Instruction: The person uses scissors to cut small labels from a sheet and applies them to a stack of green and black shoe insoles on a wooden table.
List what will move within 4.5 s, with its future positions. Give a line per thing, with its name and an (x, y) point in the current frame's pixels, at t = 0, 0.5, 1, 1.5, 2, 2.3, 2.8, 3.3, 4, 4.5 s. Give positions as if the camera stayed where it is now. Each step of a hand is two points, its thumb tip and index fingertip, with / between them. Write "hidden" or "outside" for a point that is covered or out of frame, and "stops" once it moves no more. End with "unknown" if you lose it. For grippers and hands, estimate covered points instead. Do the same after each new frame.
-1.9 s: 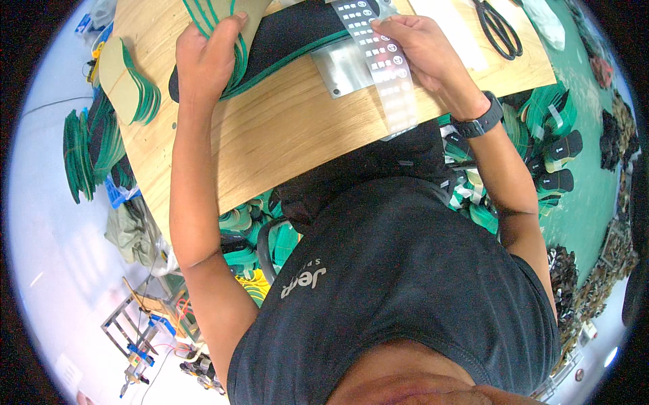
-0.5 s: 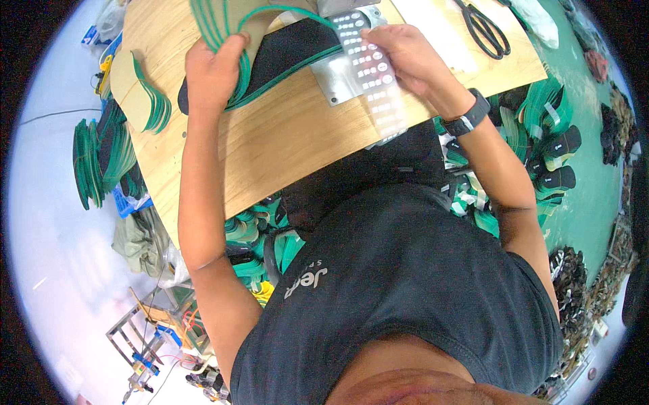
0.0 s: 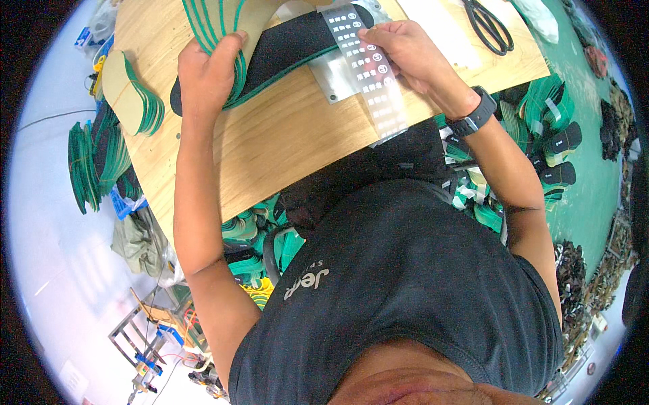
stack of green and black insoles: (266, 49) (265, 48) (275, 44) (270, 47) (262, 48) (262, 49) (277, 46) (270, 47) (253, 50) (253, 53)
clear label strip: (369, 69) (370, 70) (372, 78) (407, 74) (369, 68) (369, 70) (372, 77) (399, 71) (403, 76) (371, 71)
left hand: (237, 34)/(238, 38) (237, 33)/(237, 36) (292, 55)/(270, 23) (268, 48)/(252, 43) (230, 36)/(225, 37) (233, 37)/(226, 40) (288, 59)/(270, 24) (262, 47)/(249, 42) (224, 35)/(215, 35) (228, 40)/(218, 43)
right hand: (358, 34)/(360, 49) (360, 36)/(362, 48) (359, 36)/(363, 50) (404, 24)/(395, 34) (358, 34)/(362, 50) (357, 35)/(362, 52) (366, 31)/(368, 51) (396, 32)/(387, 41) (396, 32)/(389, 44) (366, 33)/(366, 49)

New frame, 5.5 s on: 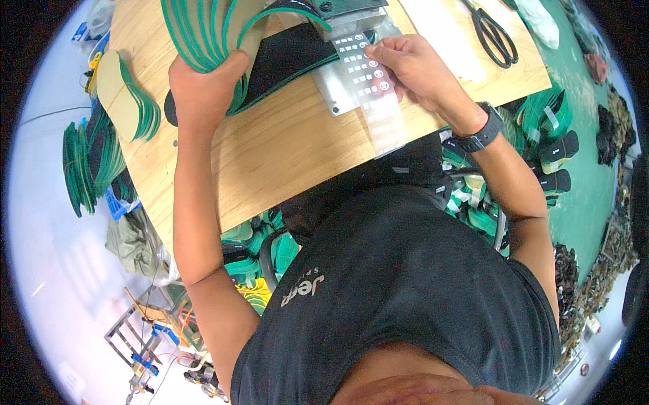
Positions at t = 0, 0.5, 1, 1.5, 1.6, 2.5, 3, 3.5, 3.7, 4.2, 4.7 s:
stack of green and black insoles: (253, 56) (269, 44) (241, 55) (244, 55) (245, 57) (276, 54) (273, 50) (236, 59) (236, 60) (234, 62) (240, 56)
clear label strip: (370, 85) (378, 83) (368, 79) (370, 79) (370, 80) (375, 90) (398, 88) (370, 84) stops
left hand: (240, 51)/(227, 47) (281, 69)/(259, 44) (225, 46)/(213, 40) (229, 47)/(217, 42) (229, 48)/(218, 43) (289, 75)/(271, 15) (267, 67)/(248, 27) (211, 57)/(199, 52) (212, 56)/(201, 51) (216, 58)/(202, 52) (218, 60)/(202, 51)
right hand: (366, 48)/(371, 68) (381, 47)/(378, 62) (363, 47)/(372, 68) (366, 47)/(371, 66) (367, 46)/(371, 65) (373, 50)/(377, 69) (403, 37)/(394, 49) (363, 46)/(373, 68) (360, 46)/(373, 68) stops

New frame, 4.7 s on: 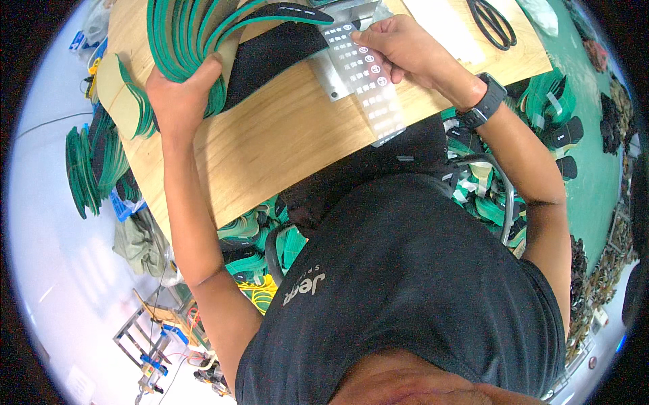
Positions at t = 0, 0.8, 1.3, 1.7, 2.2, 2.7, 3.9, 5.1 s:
stack of green and black insoles: (235, 49) (249, 85) (255, 90) (235, 95) (233, 150) (330, 86) (509, 15) (531, 32)
stack of green and black insoles: (125, 96) (125, 96) (125, 96) (125, 96) (125, 96) (125, 96) (129, 113) (191, 254)
clear label strip: (367, 75) (436, 71) (446, 80) stops
black scissors: (490, 21) (471, 13) (463, 9) (477, 19) stops
left hand: (214, 54)/(198, 46) (241, 112)/(215, 68) (224, 120)/(214, 74) (225, 132)/(185, 94) (211, 184)/(176, 142) (106, 122)/(97, 119) (142, 105)/(109, 97) (143, 127)/(152, 88)
right hand: (352, 34)/(367, 57) outside (466, 1)/outside (446, 9)/outside (286, 132)/(264, 86) (391, 101)/(405, 32) (531, 30)/(543, 15) (252, 128)/(238, 99)

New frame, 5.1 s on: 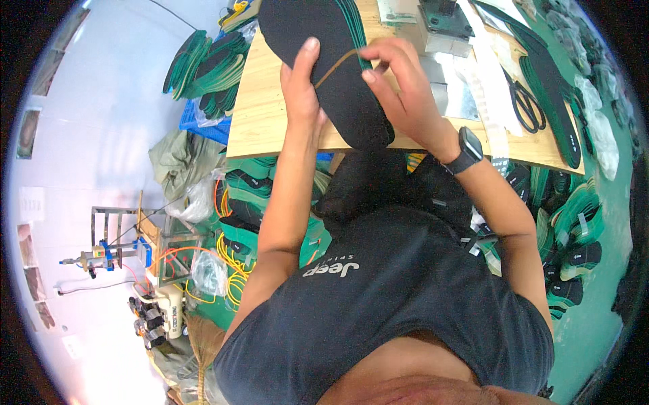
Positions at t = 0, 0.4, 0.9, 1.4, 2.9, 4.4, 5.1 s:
stack of green and black insoles: (327, 66) (355, 95) (316, 67) (354, 92) (380, 111) (395, 96) (395, 96)
tan rubber band: (340, 63) (355, 135) hidden hidden hidden (533, 108) hidden
left hand: (306, 40)/(320, 30) (334, 68)/(342, 58) (316, 70)/(307, 44) (323, 104)/(314, 57) (326, 107)/(315, 75) (370, 83)/(369, 58) (483, 158)/(490, 145)
right hand: (366, 75)/(369, 57) (386, 178)/(372, 169) (433, 155)/(434, 58) (381, 109)/(373, 72) (464, 108)/(479, 65) (534, 78)/(517, 50) (562, 96)/(532, 46)

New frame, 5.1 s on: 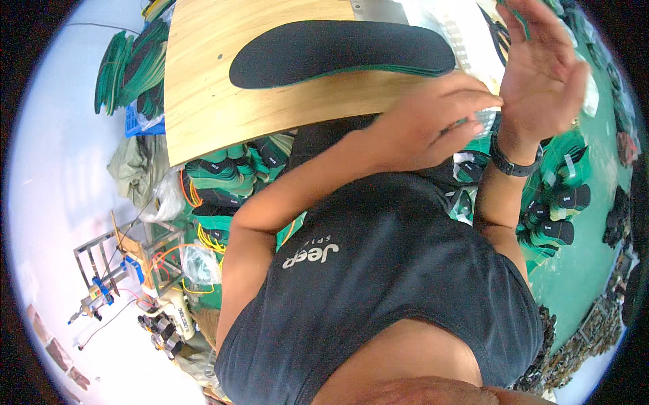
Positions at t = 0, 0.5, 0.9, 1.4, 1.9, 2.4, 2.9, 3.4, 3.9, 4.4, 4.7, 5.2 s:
stack of green and black insoles: (340, 51) (347, 59) (345, 54) (352, 48) (354, 52) (361, 55) (355, 54) (352, 36) (341, 12) (339, 11) (339, 10) (345, 12)
left hand: (474, 125)/(483, 110) (284, 71)/(269, 30) (278, 87)/(260, 38) (278, 77)/(255, 31) (271, 67)/(254, 31) (227, 44)/(250, 28) (276, 102)/(252, 44) (271, 85)/(243, 18) (275, 50)/outside (278, 42)/outside (275, 45)/outside (226, 48)/(205, 13)
right hand: (585, 73)/(544, 0) (421, 82)/(414, 34) (415, 76)/(422, 28) (425, 70)/(429, 20) (432, 54)/(425, 29) (463, 39)/(447, 23) (436, 84)/(448, 37) (431, 62)/(434, 16) (423, 30)/outside (422, 23)/outside (425, 25)/outside (455, 14)/outside

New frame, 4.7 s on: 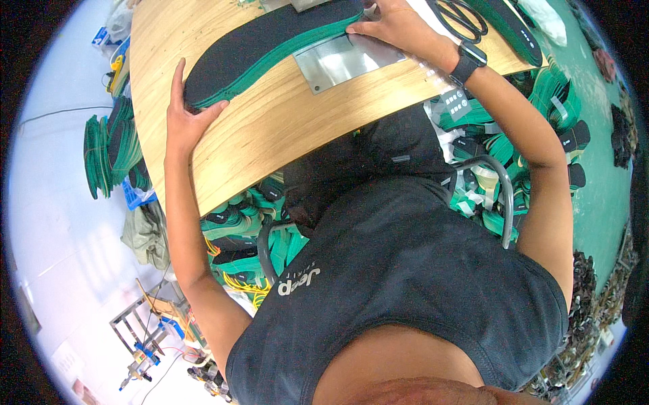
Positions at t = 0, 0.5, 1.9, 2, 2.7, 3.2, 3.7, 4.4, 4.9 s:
clear label strip: (438, 83) (438, 83) (368, 85) (367, 86) (360, 96) (354, 105) (353, 114) (353, 123) (411, 129)
black scissors: (458, 15) (458, 15) (474, 28) (479, 29) (431, 133) (422, 123) (413, 122) (436, 128) (460, 13)
left hand: (227, 101)/(187, 58) (184, 122)/(153, 94) (364, 69)/(378, 71) (362, 70)/(375, 71) (351, 88)/(359, 84) (351, 84)/(354, 87) (357, 88)/(358, 91) (350, 98)/(347, 98) (414, 115)/(415, 111)
right hand: (359, 25)/outside (385, 1)/outside (461, 9)/outside (465, 9)/outside (461, 176)/(410, 130) (443, 174)/(403, 121) (437, 167)/(391, 125) (429, 162)/(424, 129) (459, 13)/outside

